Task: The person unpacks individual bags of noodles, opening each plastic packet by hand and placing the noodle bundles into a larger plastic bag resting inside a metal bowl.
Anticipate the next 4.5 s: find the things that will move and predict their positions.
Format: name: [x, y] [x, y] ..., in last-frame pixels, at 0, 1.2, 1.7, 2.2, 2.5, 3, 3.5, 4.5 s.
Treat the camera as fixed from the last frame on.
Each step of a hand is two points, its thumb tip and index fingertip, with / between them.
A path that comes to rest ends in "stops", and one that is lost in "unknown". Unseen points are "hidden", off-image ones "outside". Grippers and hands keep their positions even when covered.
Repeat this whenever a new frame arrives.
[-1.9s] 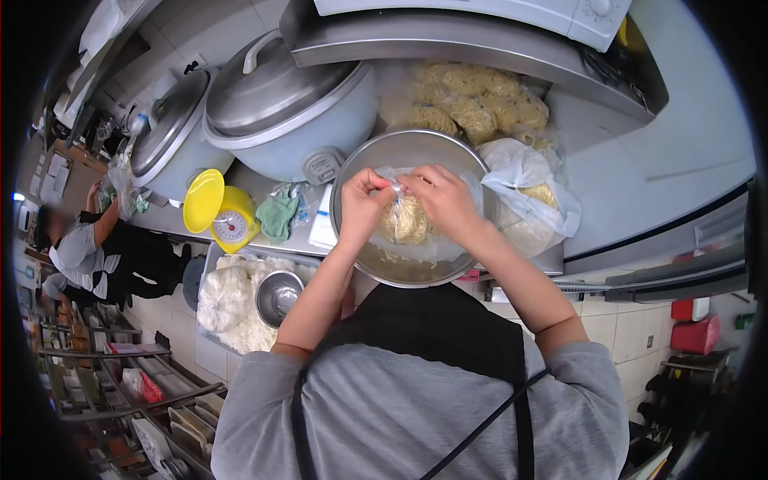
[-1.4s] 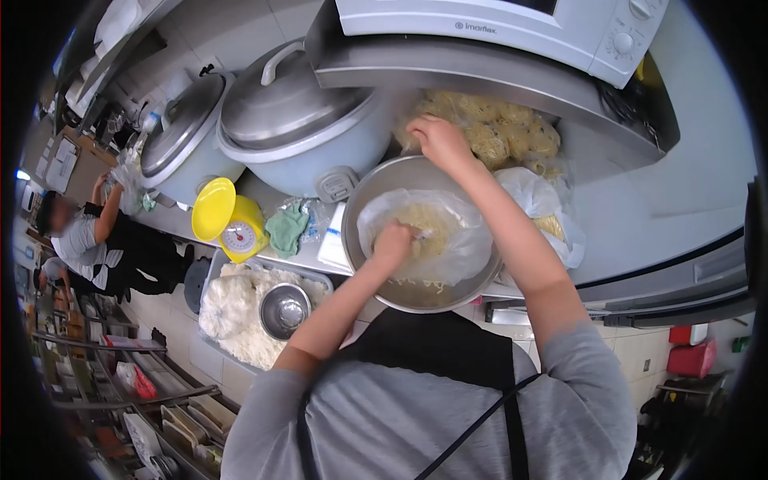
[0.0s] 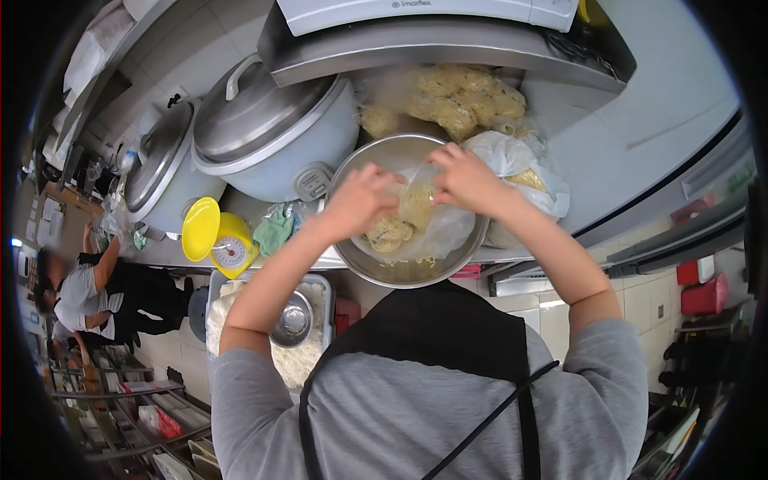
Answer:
small bag of yellow noodles: [416, 204] [367, 168] [379, 173] [372, 195] [359, 186] [384, 140] [392, 190] [409, 208]
left hand: [392, 210]/[393, 207] [342, 151]/[361, 143] [390, 160]/[382, 141] [378, 164]/[374, 154] [387, 155]/[389, 153] [383, 142]/[378, 137] [388, 171]/[383, 163] [402, 216]/[411, 207]
right hand: [439, 199]/[448, 189] [357, 190]/[368, 158] [371, 141]/[368, 138] [377, 165]/[380, 158] [434, 151]/[430, 146] [396, 147]/[394, 157] [399, 165]/[395, 156] [397, 192]/[397, 190]

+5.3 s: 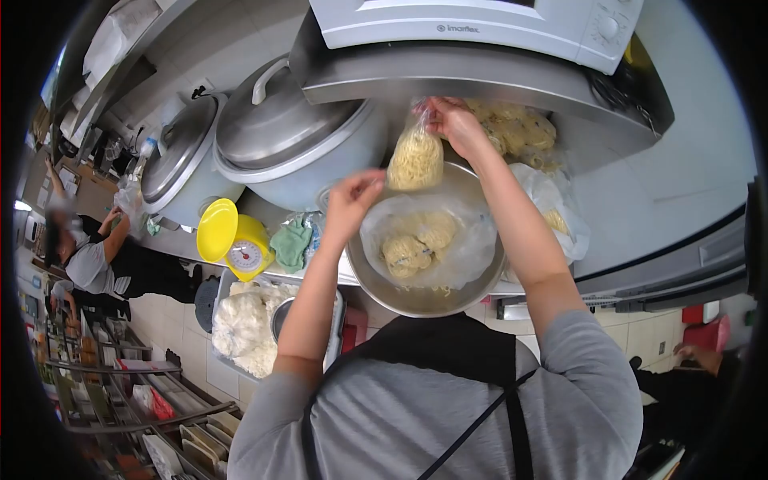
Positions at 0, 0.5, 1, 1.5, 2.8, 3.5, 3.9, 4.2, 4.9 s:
small bag of yellow noodles: [415, 158] [437, 232] [430, 224] [418, 238] [409, 212] [451, 211] [414, 176] [425, 204] [429, 218]
left hand: [379, 188]/[380, 177] [410, 205]/[413, 200] [397, 223]/[376, 166] [438, 207]/[430, 166] [415, 198]/[412, 172] [465, 176]/[462, 174] [415, 173]/[409, 166] [419, 196]/[411, 189] [417, 195]/[416, 190]
right hand: [430, 97]/[421, 101] [453, 209]/[468, 200] [419, 214]/[423, 202] [359, 210]/[366, 203] [418, 176]/[410, 185] [480, 164]/[482, 155] [430, 173]/[428, 184] [429, 182]/[430, 183] [434, 210]/[438, 199]

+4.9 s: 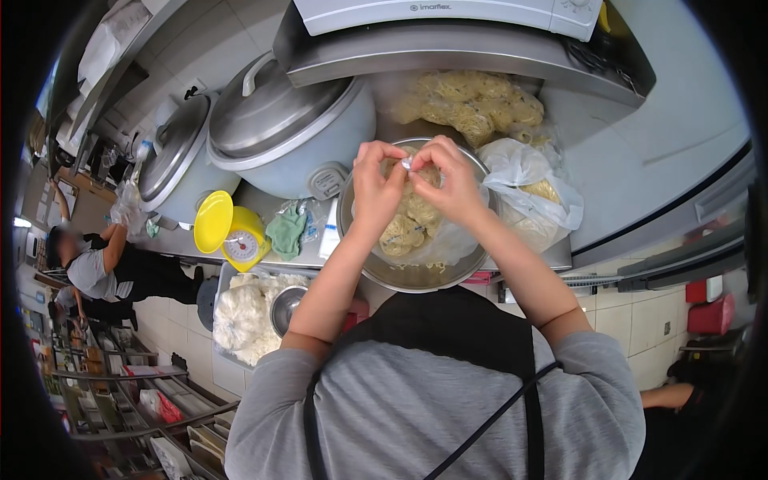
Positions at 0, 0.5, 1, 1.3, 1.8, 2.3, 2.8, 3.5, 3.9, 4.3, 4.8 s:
small bag of yellow noodles: [418, 192] [422, 188] [381, 213] stops
small bag of yellow noodles: hidden hidden hidden hidden [476, 96] [411, 191] [404, 199] [371, 180] [386, 187] [396, 192] [398, 196]
large translucent plastic bag: [432, 230] [432, 230] [423, 208] [424, 199] [428, 196] [417, 228] stops
left hand: [401, 164]/[399, 158] [391, 180]/[389, 170] [356, 193]/[370, 175] [359, 204]/[360, 188] [370, 185]/[371, 176] [389, 177]/[392, 155] [368, 187]/[354, 155] [348, 165]/[360, 157] [394, 167]/[392, 159] [403, 175]/[400, 152] [403, 164]/[405, 163]
right hand: [417, 176]/[420, 164] [422, 155]/[424, 150] [394, 207]/[380, 189] [430, 121]/[422, 115] [473, 63]/[472, 55] [425, 153]/[437, 151] [386, 179]/[392, 178] [362, 200]/[369, 174] [369, 169]/[385, 152] [402, 142]/[393, 153] [433, 188]/[437, 187]

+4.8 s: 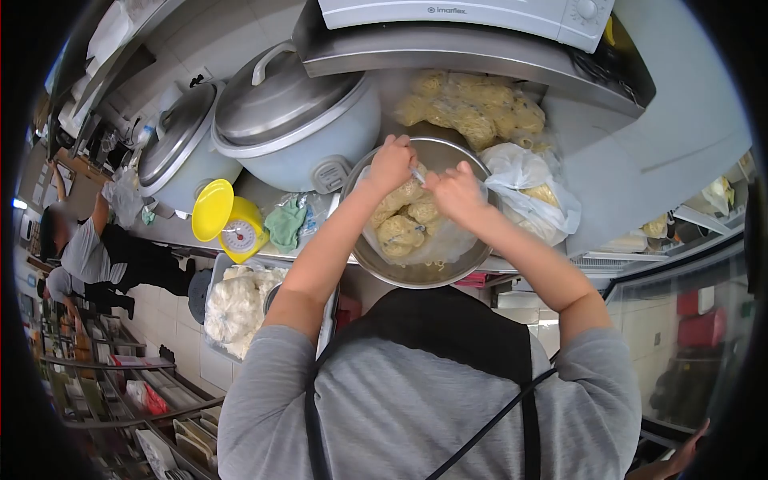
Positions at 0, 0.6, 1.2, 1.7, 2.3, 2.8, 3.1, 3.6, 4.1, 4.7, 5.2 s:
small bag of yellow noodles: [402, 192] [395, 150] [412, 197] [391, 191] [392, 206] [441, 235] [453, 221] stops
small bag of yellow noodles: hidden hidden hidden hidden hidden hidden hidden [509, 112] [417, 196] [403, 208] [393, 184]
large translucent plastic bag: [426, 224] [426, 224] [426, 224] [426, 224] [424, 221] [423, 213] [431, 206] [429, 203] [425, 225] stops
left hand: [408, 161]/[410, 160] [393, 144]/[391, 143] [395, 167]/[392, 158] [379, 157]/[374, 152] [386, 181]/[393, 181] [445, 234]/[457, 230] [417, 205]/[427, 200] [383, 201]/[387, 199] [406, 189]/[409, 158] [374, 179]/[372, 174] [355, 141]/[347, 141]
right hand: [437, 186]/[441, 185] [401, 151]/[398, 156] [407, 159]/[405, 150] [389, 160]/[393, 152] [434, 208]/[433, 191] [481, 225]/[473, 220] [482, 128]/[479, 113] [504, 56]/[505, 51] [427, 142]/[427, 110] [407, 191]/[399, 176] [432, 143]/[434, 138]

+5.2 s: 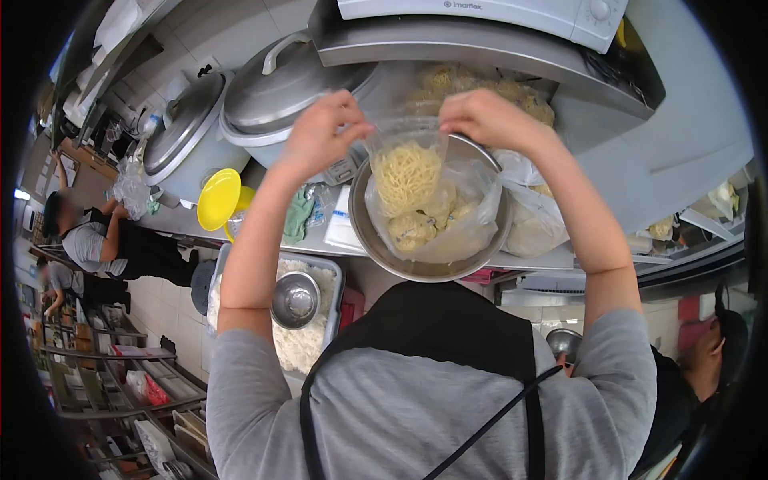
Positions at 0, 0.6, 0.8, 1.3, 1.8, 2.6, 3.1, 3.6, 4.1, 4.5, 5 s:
small bag of yellow noodles: [407, 174] [416, 202] [418, 195] [412, 182] [404, 167] [410, 182] [406, 170] [400, 145] [407, 199] [410, 204] [409, 210]
left hand: [370, 130]/[361, 129] [374, 166]/[370, 166] [384, 153]/[384, 154] [405, 157]/[385, 151] [371, 146]/[387, 144] [415, 164]/[412, 143] [417, 141]/[416, 136] [398, 127]/[394, 125] [403, 180]/[397, 175] [402, 189]/[396, 182] [405, 195]/[402, 189]
right hand: [447, 135]/[449, 130] [455, 166]/[460, 160] [448, 156]/[457, 145] [347, 197]/[351, 191] [388, 172]/[399, 146] [417, 138]/[411, 146] [461, 152]/[451, 147] [402, 136]/[399, 141] [410, 143]/[412, 139] [412, 186]/[410, 178] [412, 190]/[410, 183]

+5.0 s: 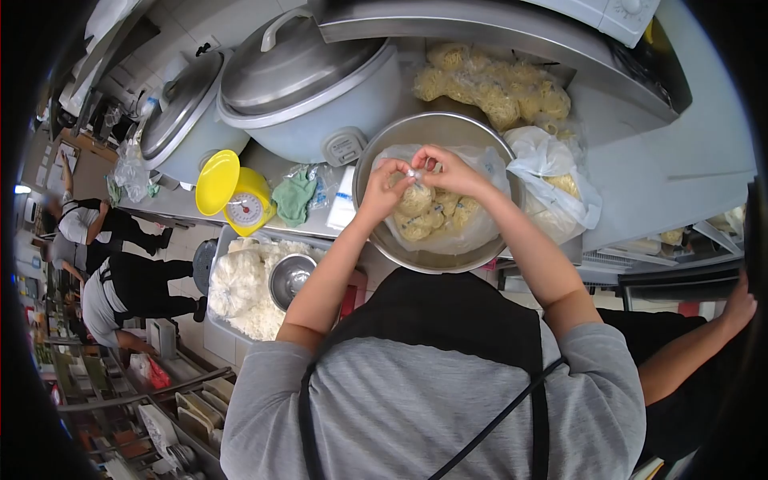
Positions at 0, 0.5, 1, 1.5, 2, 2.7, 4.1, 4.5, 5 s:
small bag of yellow noodles: [416, 198] [411, 201] [414, 196] [471, 176] [472, 182] hidden hidden hidden hidden
small bag of yellow noodles: hidden hidden hidden hidden [536, 105] [443, 141] [404, 151] [415, 163] [421, 162]
left hand: [413, 182]/[410, 175] [405, 171]/[400, 168] [416, 184]/[415, 177] [467, 168]/[476, 162] [468, 176]/[473, 163] [430, 92]/[427, 60] [365, 141]/[380, 127] [397, 122]/[403, 139] [426, 152]/[422, 126]
right hand: [420, 177]/[419, 170] [417, 179]/[418, 170] [428, 163]/[422, 152] [493, 138]/[483, 131] [528, 91]/[527, 87] [462, 70]/[456, 78] [387, 173]/[401, 134] [407, 164]/[426, 144] [434, 116]/[424, 133]

